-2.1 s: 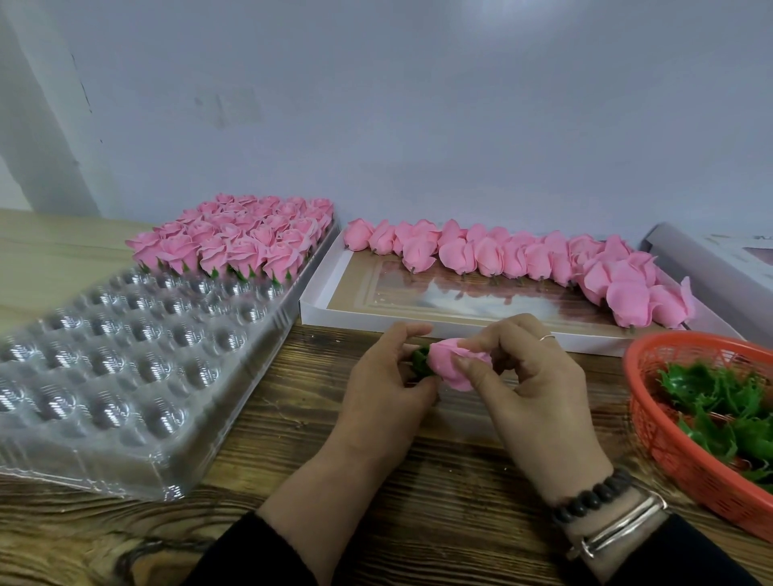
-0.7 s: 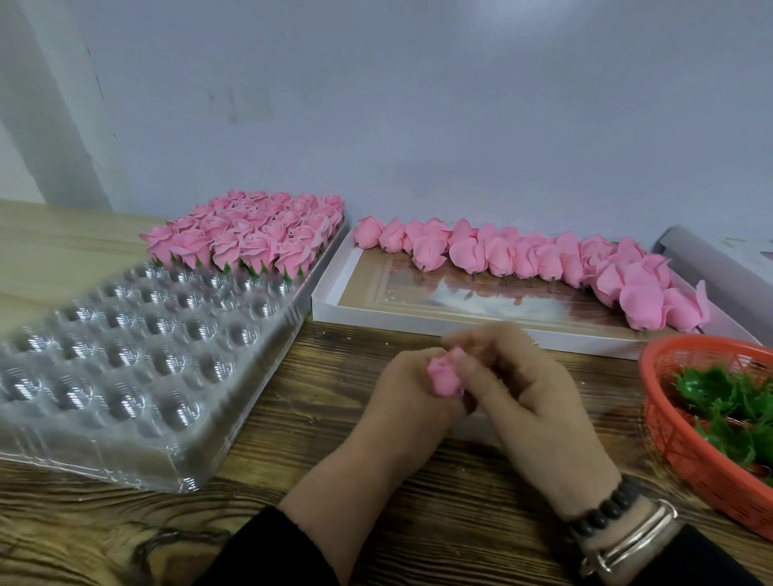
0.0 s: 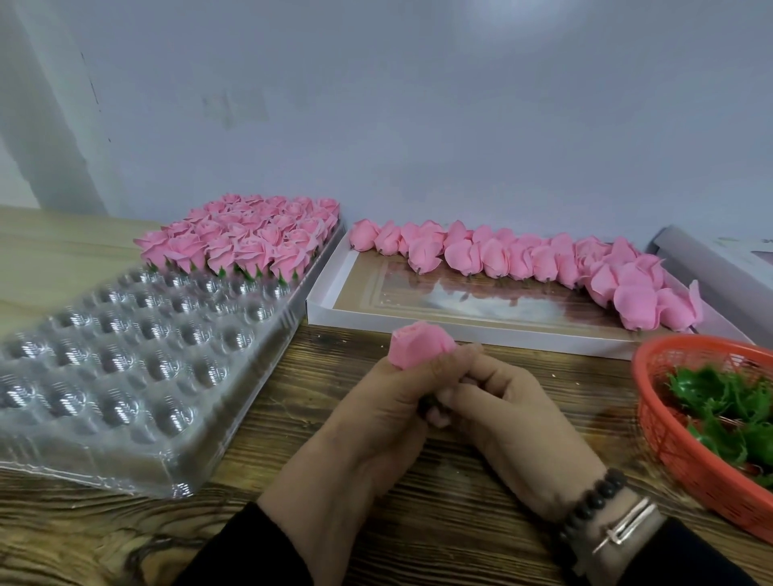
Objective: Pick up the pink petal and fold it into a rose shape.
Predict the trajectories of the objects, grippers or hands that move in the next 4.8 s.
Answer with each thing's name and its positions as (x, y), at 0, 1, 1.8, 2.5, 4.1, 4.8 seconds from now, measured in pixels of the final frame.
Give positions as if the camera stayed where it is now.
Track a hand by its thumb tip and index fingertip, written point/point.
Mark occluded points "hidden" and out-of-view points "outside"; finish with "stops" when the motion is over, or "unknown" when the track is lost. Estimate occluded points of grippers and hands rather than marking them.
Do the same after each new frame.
pink rose with green base: (420, 348) (441, 366) (454, 383) (474, 387) hidden hidden
left hand: (483, 353)/(477, 359) (455, 377)/(472, 358) (488, 421)/(493, 410) (493, 397)/(518, 395) (486, 406)/(509, 416) (482, 388)/(513, 409)
right hand: (415, 408)/(415, 391) (406, 400)/(421, 350) (465, 385)/(434, 350) (432, 375)/(407, 357) (433, 383)/(388, 377) (452, 356)/(411, 350)

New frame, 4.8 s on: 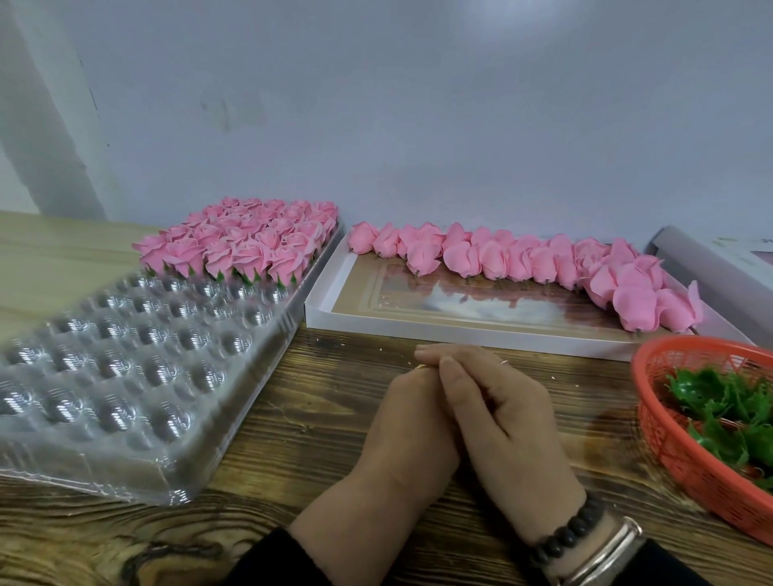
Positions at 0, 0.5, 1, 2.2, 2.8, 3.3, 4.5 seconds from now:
pink rose with green base: hidden (475, 395) (454, 384) (480, 389) (476, 408) (472, 386) (488, 398)
left hand: (481, 392)/(511, 412) (491, 396)/(507, 396) (487, 392)/(497, 394) (491, 391)/(498, 394) (497, 462)/(522, 470) (484, 394)/(503, 395) (491, 395)/(511, 401)
right hand: (449, 360)/(408, 354) (427, 381)/(399, 359) (443, 385)/(437, 317) (436, 371)/(417, 333) (428, 387)/(389, 381) (436, 377)/(425, 326) (449, 364)/(412, 354)

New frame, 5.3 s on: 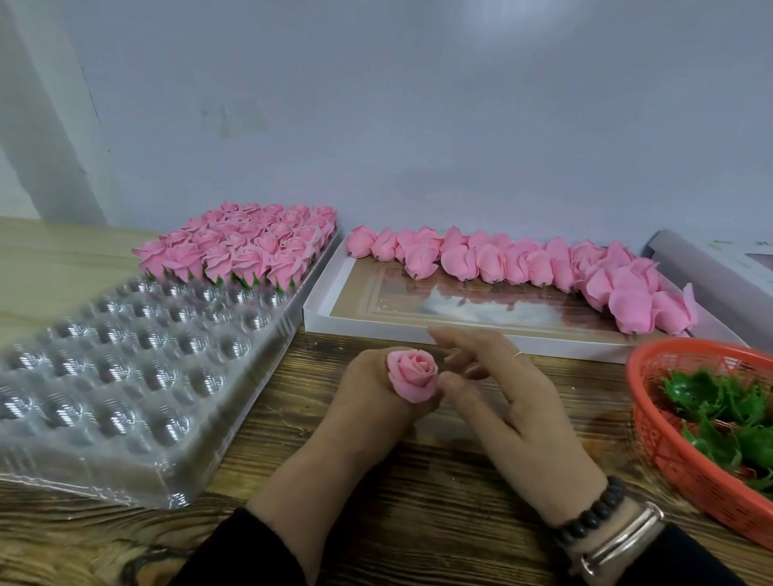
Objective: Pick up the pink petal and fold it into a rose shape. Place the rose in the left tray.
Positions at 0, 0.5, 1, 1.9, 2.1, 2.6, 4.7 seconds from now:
pink rose with green base: (412, 373) (423, 391) (431, 398) (458, 373) (454, 371) (446, 382) (142, 278)
left hand: (447, 387)/(441, 389) (443, 399)/(447, 400) (452, 427)/(459, 394) (467, 393)/(461, 352) (454, 390)/(456, 349) (463, 388)/(455, 372) (144, 306)/(123, 285)
right hand: (443, 374)/(423, 330) (416, 407)/(391, 368) (415, 417)/(406, 389) (437, 386)/(440, 364) (433, 386)/(440, 356) (483, 352)/(457, 337) (437, 396)/(435, 392)

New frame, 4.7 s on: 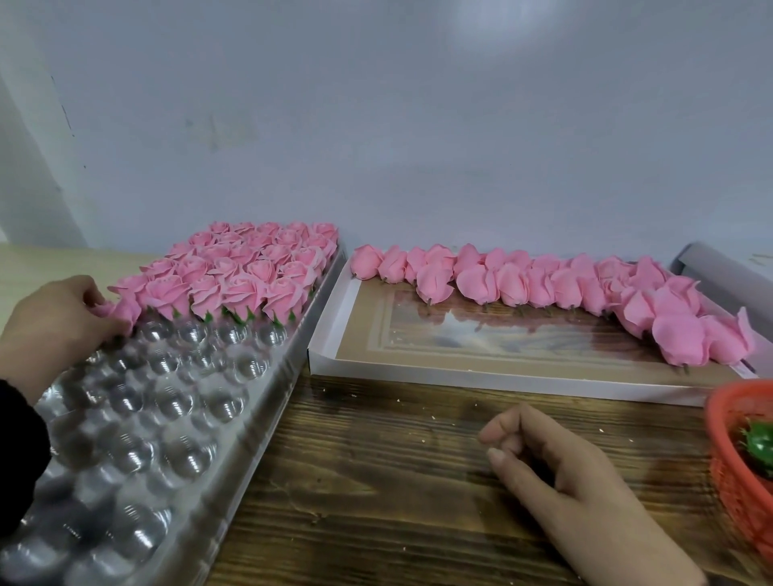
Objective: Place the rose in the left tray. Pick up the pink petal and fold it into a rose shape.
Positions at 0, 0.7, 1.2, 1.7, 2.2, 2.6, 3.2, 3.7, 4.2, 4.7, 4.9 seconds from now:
pink rose head: (680, 340) (680, 340) (680, 340) (680, 340) (680, 340) (636, 342) (516, 347) (470, 418) (485, 431) (462, 424) (465, 428)
left hand: (124, 342)/(100, 320) (343, 264)/(334, 237) (483, 424)/(475, 453) (479, 415)/(466, 454) (479, 414)/(472, 450) (477, 415)/(475, 452) (481, 386)/(514, 425) (532, 450)/(535, 414) (543, 465)/(523, 470) (512, 451)/(487, 435) (518, 454)/(490, 432)
right hand: (478, 462)/(479, 463) (480, 452)/(480, 452) (484, 447)/(485, 443) (633, 287)/(610, 285) (672, 343)/(649, 337) (667, 347)/(652, 339) (511, 358)/(479, 357) (548, 415)/(458, 429) (516, 394)/(443, 448) (480, 403)/(492, 440) (483, 411)/(490, 431)

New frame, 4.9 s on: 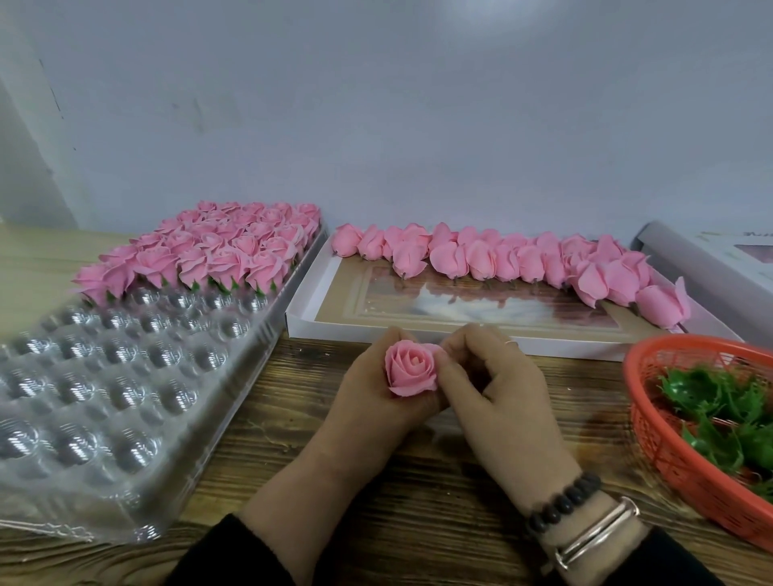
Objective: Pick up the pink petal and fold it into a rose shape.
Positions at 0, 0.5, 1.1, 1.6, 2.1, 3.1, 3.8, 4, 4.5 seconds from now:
pink rose head: (411, 367) (375, 346) (389, 362) (370, 357) (420, 386) (373, 356) (371, 359) (381, 354) (417, 389)
left hand: (458, 391)/(433, 372) (437, 353)/(443, 352) (431, 339)/(442, 350) (424, 346)/(413, 364) (458, 414)/(426, 295) (432, 339)/(443, 333) (402, 324)/(409, 357) (425, 349)/(418, 374) (446, 418)/(402, 291)
right hand: (430, 356)/(433, 371) (411, 394)/(415, 356) (380, 403)/(392, 372) (421, 355)/(429, 353) (402, 383)/(404, 382) (384, 405)/(401, 356) (407, 367)/(413, 365) (404, 371)/(417, 340) (396, 399)/(397, 383)

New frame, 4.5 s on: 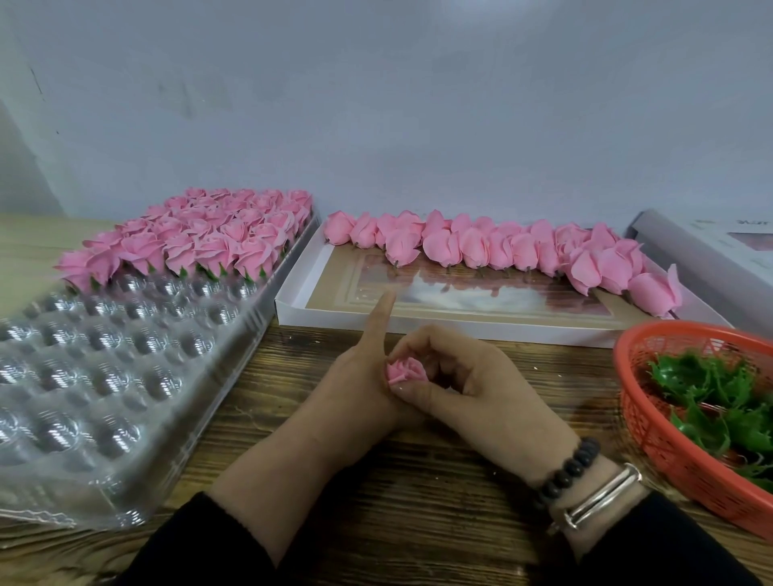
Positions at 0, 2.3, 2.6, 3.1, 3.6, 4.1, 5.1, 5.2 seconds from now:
pink rose head: (406, 375) (442, 353) (424, 362) (450, 343) (422, 359) stops
green plastic calyx: hidden (408, 331) (389, 331) (356, 348) (386, 364) (387, 358) (400, 361) (402, 360)
left hand: (436, 404)/(392, 277) (440, 343)/(442, 311) (377, 322)/(393, 317) (342, 320)/(370, 325) (373, 333)/(420, 342) (371, 319)/(430, 334) (388, 327)/(449, 329) (388, 324)/(450, 327)
right hand: (385, 384)/(386, 368) (425, 353)/(430, 349) (428, 359)/(436, 353) (456, 348)/(471, 345) (423, 362)/(432, 358) stops

